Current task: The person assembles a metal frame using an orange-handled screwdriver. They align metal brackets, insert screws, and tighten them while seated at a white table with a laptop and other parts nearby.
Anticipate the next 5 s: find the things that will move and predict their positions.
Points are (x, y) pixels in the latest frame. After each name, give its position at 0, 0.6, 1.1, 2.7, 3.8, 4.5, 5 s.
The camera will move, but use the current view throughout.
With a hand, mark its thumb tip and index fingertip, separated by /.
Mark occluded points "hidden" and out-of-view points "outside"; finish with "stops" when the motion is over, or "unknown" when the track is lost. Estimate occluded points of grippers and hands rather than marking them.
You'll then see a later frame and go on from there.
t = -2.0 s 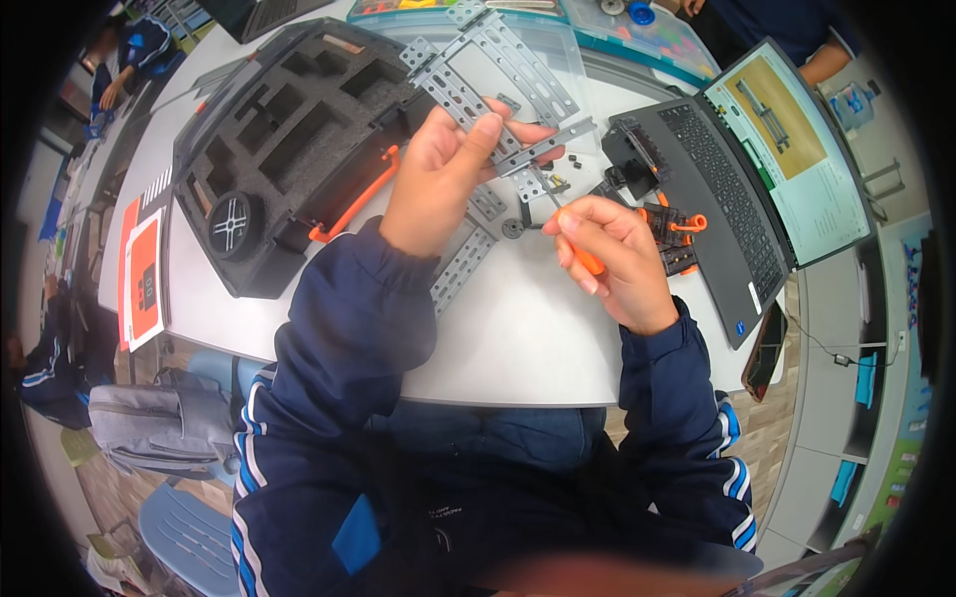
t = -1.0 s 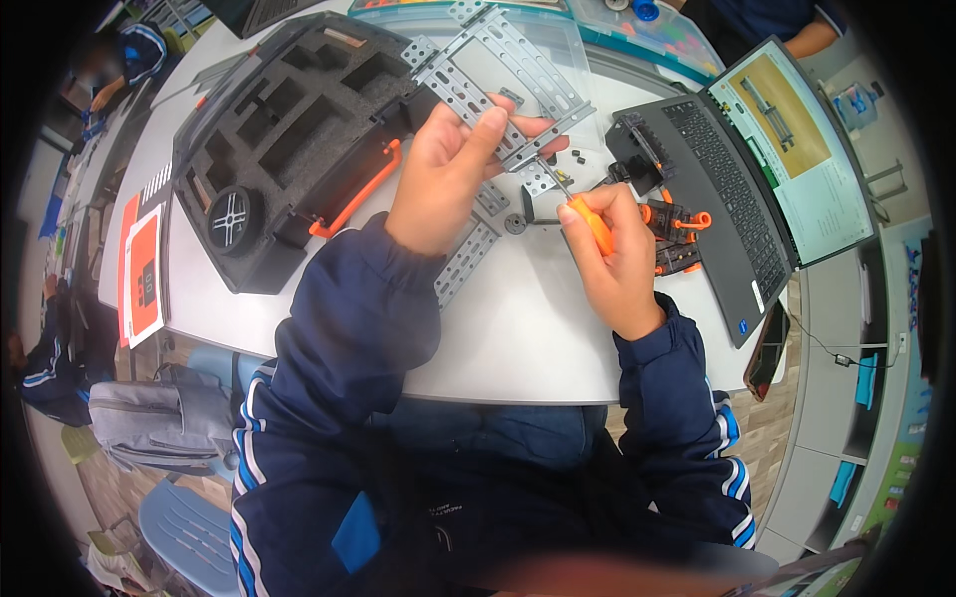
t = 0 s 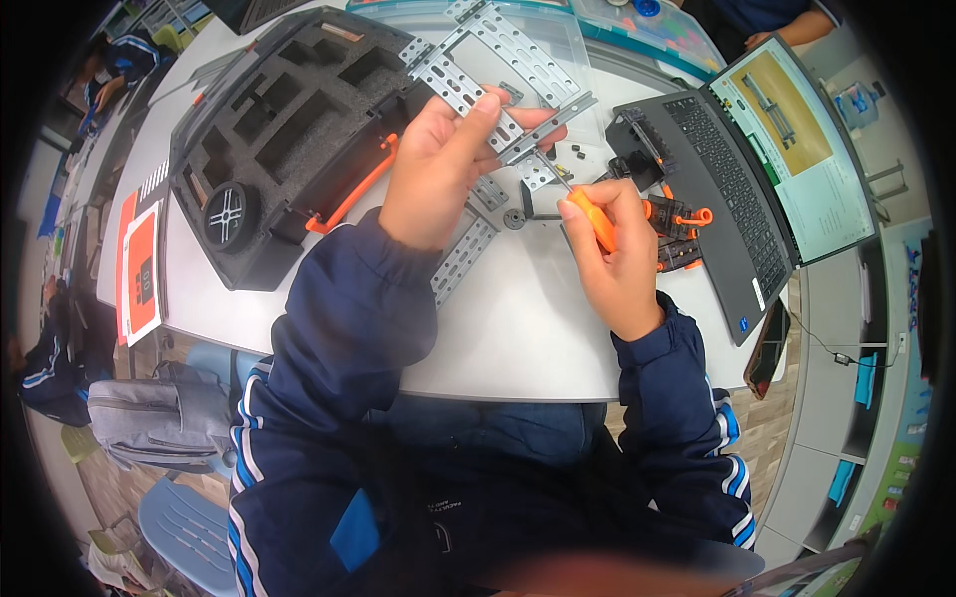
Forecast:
left hand: (484, 95)/(507, 93) (498, 105)/(508, 99) (489, 97)/(515, 99) (493, 97)/(512, 109) (501, 105)/(524, 102) (502, 108)/(519, 106) (502, 126)/(513, 107)
right hand: (562, 207)/(576, 203) (587, 197)/(568, 222) (569, 207)/(554, 209) (576, 195)/(545, 219) (591, 195)/(566, 222) (566, 207)/(564, 203) (581, 210)/(563, 218)

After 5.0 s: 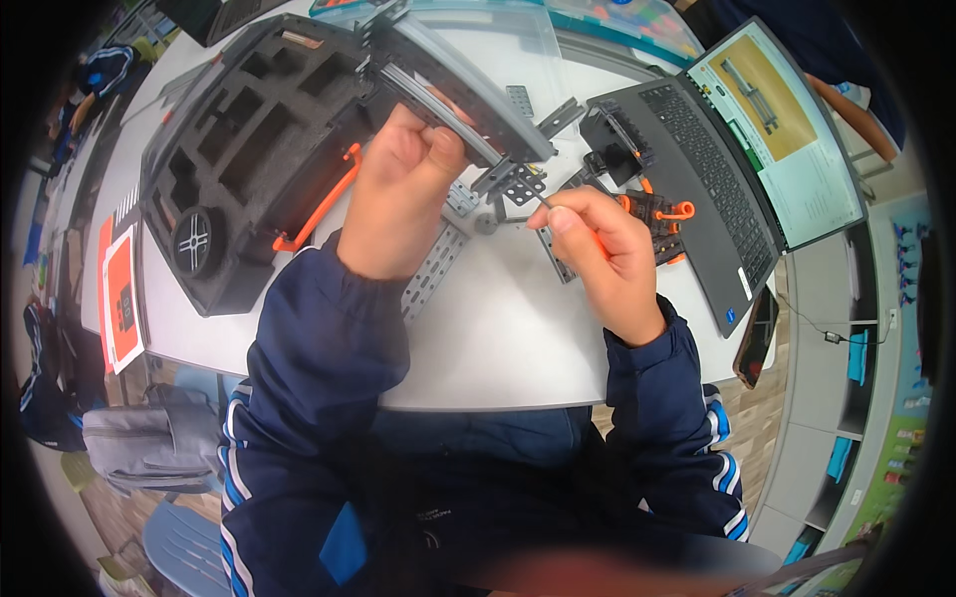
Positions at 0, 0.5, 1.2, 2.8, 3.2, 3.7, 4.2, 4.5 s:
gray perforated metal frame: (456, 90) (417, 134) (457, 108) (471, 110) (465, 116) (465, 107) stops
orange-handled screwdriver: (568, 218) (576, 214) (571, 214) (565, 233) (566, 237) (566, 214) (559, 223) (558, 234)
left hand: (463, 130)/(476, 109) (460, 122)/(477, 88) (480, 140)/(476, 103) (477, 142)/(479, 109) (476, 145)/(470, 124) (474, 134)/(475, 112) stops
right hand: (554, 214)/(535, 222) (555, 214)/(552, 199) (573, 202)/(545, 223) (572, 201)/(548, 248) (568, 208)/(553, 246) (538, 232)/(532, 262) (556, 210)/(547, 264) (558, 209)/(535, 266)

